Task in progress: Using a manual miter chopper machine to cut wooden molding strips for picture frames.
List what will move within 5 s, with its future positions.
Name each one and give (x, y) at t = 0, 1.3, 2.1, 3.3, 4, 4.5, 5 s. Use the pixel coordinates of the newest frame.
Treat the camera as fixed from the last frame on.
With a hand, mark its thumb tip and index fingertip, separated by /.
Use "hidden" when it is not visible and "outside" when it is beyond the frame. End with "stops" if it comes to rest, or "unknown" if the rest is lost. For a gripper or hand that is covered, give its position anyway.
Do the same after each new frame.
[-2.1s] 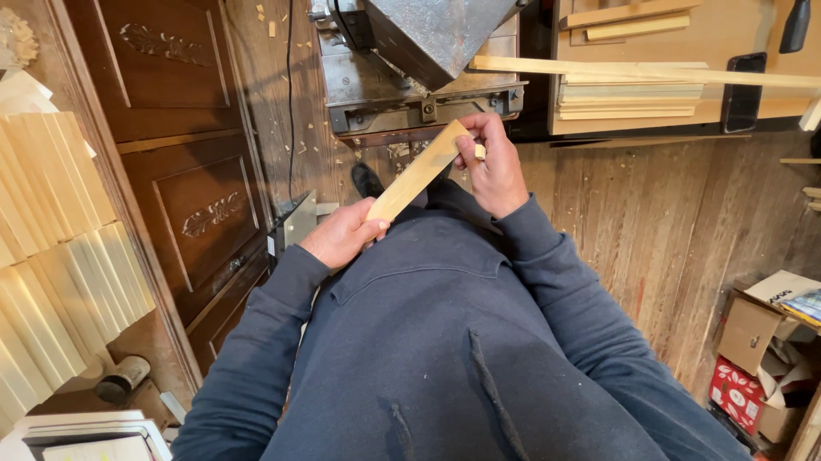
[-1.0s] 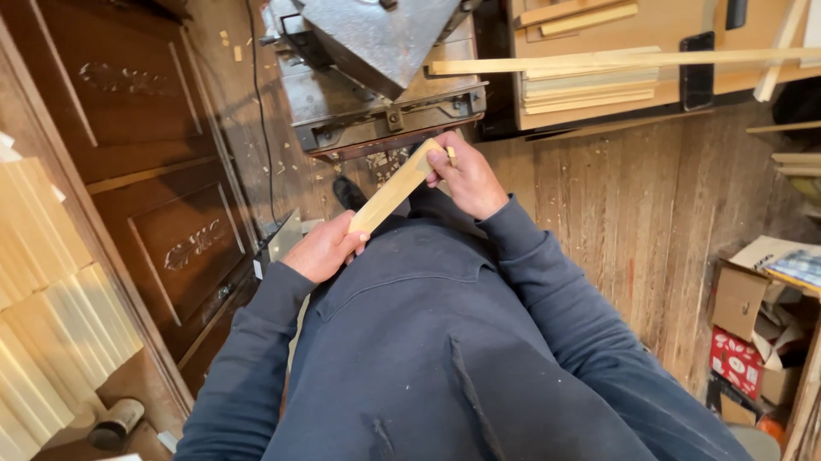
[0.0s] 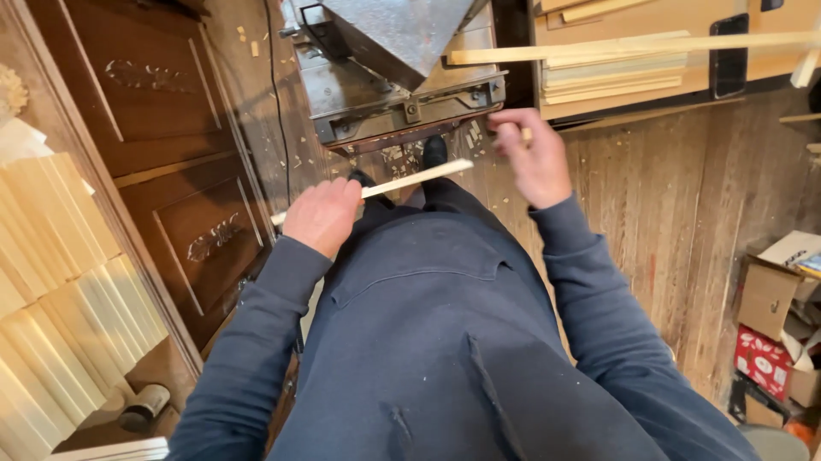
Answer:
short pale wooden molding strip: (378, 190) (420, 186) (562, 120) (520, 94) (540, 91) (553, 92) (550, 91)
long pale wooden molding strip: (641, 46) (641, 46) (731, 44) (707, 58) stops
small yellow pencil: (526, 134) (490, 181) hidden hidden hidden hidden hidden
left hand: (358, 205)/(349, 202) (392, 191)/(393, 174) (519, 134)/(517, 128) (507, 101)/(499, 97) (504, 125)/(499, 106) (509, 120)/(506, 101) (509, 118)/(502, 98)
right hand: (499, 129)/(490, 123) (462, 202)/(462, 176) (579, 88)/(574, 58) (579, 91)/(575, 83) stops

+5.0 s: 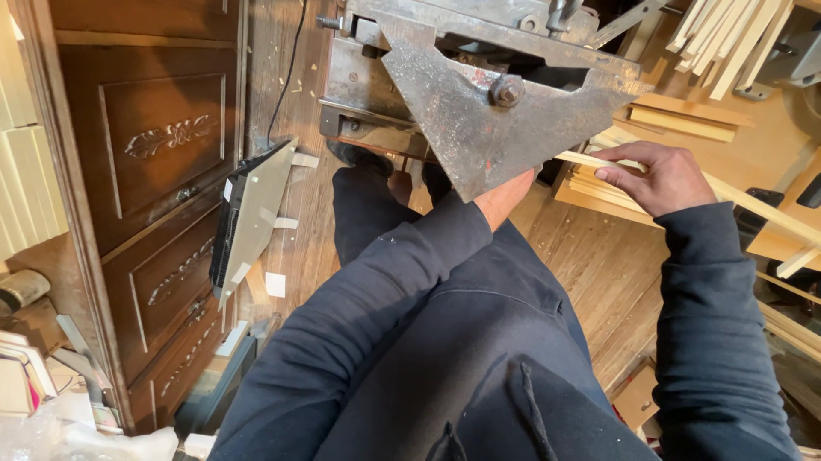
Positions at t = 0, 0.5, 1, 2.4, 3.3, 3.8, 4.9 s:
short pale wooden molding strip: (568, 156) (554, 145) (554, 140) (526, 147) (542, 161) (545, 163) hidden
left hand: (517, 162)/(518, 137) (485, 142)/(480, 131) (484, 135)/(480, 128) (485, 142)/(480, 135) (499, 164)/(500, 143) (496, 171)/(500, 148) (465, 144)/(484, 126)
right hand: (598, 172)/(600, 156) (670, 162)/(682, 146) (644, 174)/(666, 154) (571, 147)/(574, 148) (551, 161)/(557, 161) (543, 163)/(541, 159) (518, 160)/(524, 158)

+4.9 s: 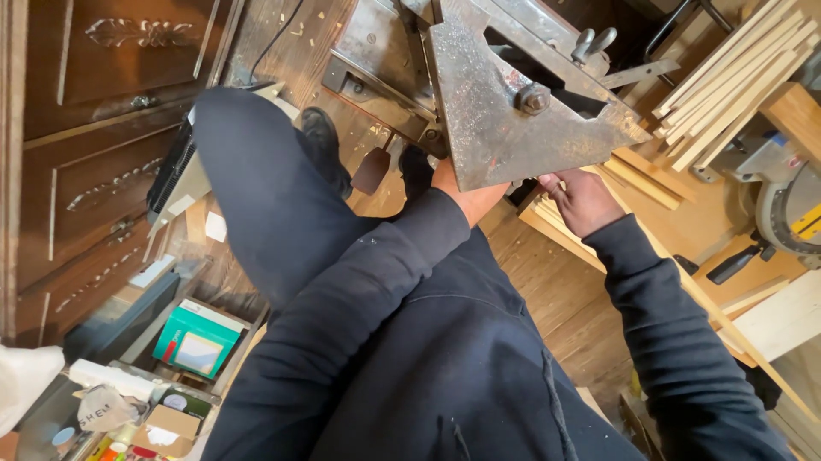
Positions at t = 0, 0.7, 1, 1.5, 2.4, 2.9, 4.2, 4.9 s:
short pale wooden molding strip: hidden (532, 168) (527, 165) (526, 164) (529, 159) (529, 165) (688, 274) (598, 266)
left hand: (497, 147)/(519, 137) (473, 138)/(475, 127) (489, 164)/(491, 161) (492, 163)/(491, 160) (495, 159)/(494, 155) (501, 159)/(498, 135) (490, 165)/(488, 157) (491, 166)/(490, 155)
right hand: (542, 179)/(543, 180) (546, 174)/(543, 169) (546, 173)/(542, 166) (546, 174)/(541, 168) (548, 172)/(542, 167) (550, 173)/(543, 170) (707, 311)/(758, 296) (605, 287)/(566, 282)

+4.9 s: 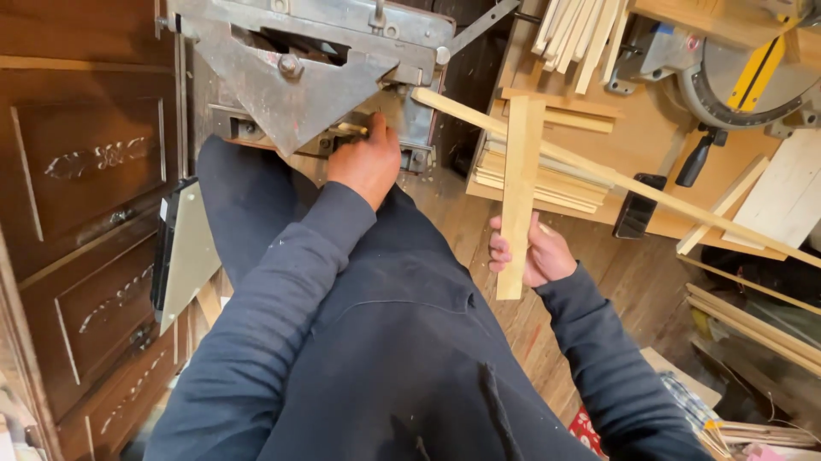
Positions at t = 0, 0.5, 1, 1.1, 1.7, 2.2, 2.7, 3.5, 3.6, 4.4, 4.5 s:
short pale wooden molding strip: (518, 196) (510, 189) (504, 152) (503, 150) (482, 148) (474, 141) (475, 141) (470, 138) stops
left hand: (383, 145)/(379, 136) (383, 142)/(379, 135) (381, 140)/(379, 125) (380, 142)/(377, 133) (454, 137)/(449, 133) (456, 142)/(446, 139) (445, 144)/(434, 127) (464, 155)/(434, 120) (464, 154)/(432, 121) (463, 161)/(436, 132) (460, 160)/(435, 128)
right hand: (533, 213)/(495, 223) (530, 203)/(491, 215) (539, 163)/(532, 167) (538, 162)/(532, 165) (500, 158)/(498, 141) (495, 148)/(494, 139) (489, 145)/(487, 137) stops

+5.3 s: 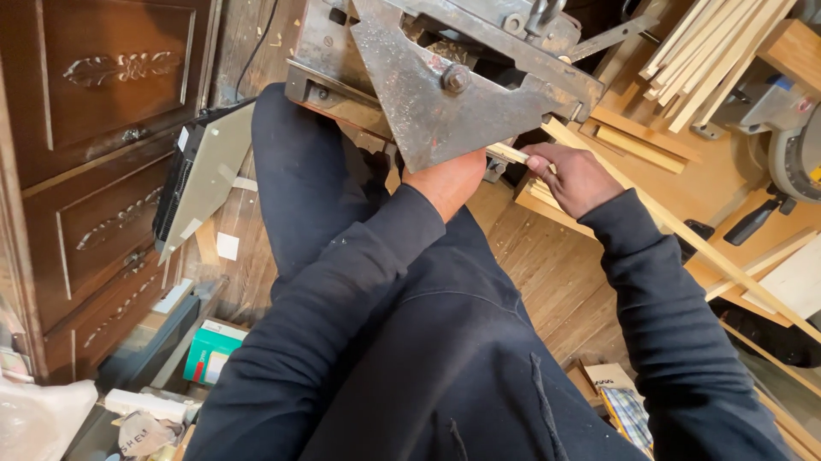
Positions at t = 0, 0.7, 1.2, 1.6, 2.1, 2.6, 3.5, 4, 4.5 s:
short pale wooden molding strip: (504, 154) (503, 151) (501, 149) (500, 148) (499, 144) (500, 144) (505, 143) (588, 233) (548, 241)
left hand: (459, 152)/(458, 137) (465, 149)/(466, 143) (467, 147)/(469, 135) (464, 145)/(467, 135) (465, 137)/(466, 126) (467, 139)/(469, 131) (465, 138)/(466, 124) (466, 144)/(463, 132) (477, 151)/(475, 152)
right hand: (527, 158)/(522, 155) (527, 156)/(522, 153) (528, 156)/(523, 153) (526, 155)/(520, 152) (528, 152)/(533, 156) (529, 149)/(538, 161) (534, 151)/(543, 162) (619, 243)/(583, 244) (567, 249)/(529, 264)

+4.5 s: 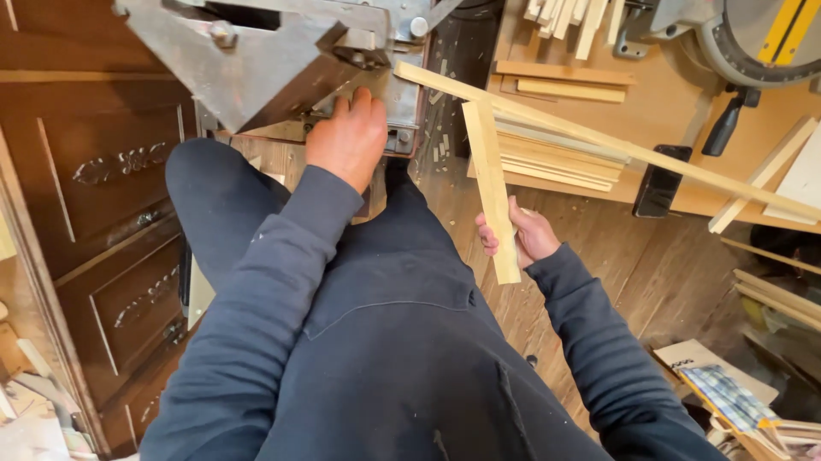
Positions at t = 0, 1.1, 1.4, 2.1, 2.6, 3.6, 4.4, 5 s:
short pale wooden molding strip: (491, 192) (383, 403) (359, 445) (300, 443) (296, 401) (510, 239) (504, 248) (498, 258)
long pale wooden molding strip: (616, 145) (616, 145) (616, 145) (616, 145) (616, 145) (616, 145) (572, 228) (557, 278)
short mitered wooden molding strip: hidden hidden hidden hidden (277, 424) (314, 338) (325, 334) (327, 338)
left hand: (369, 119)/(366, 120) (355, 392)/(348, 372) (325, 432)/(319, 414) unknown
right hand: (513, 194)/(480, 220) (407, 404)/(380, 418) (380, 446)/(357, 458) (299, 449)/(282, 456) (313, 426)/(314, 415) (505, 247)/(500, 238) (477, 239)/(475, 224) (455, 305)/(447, 293)

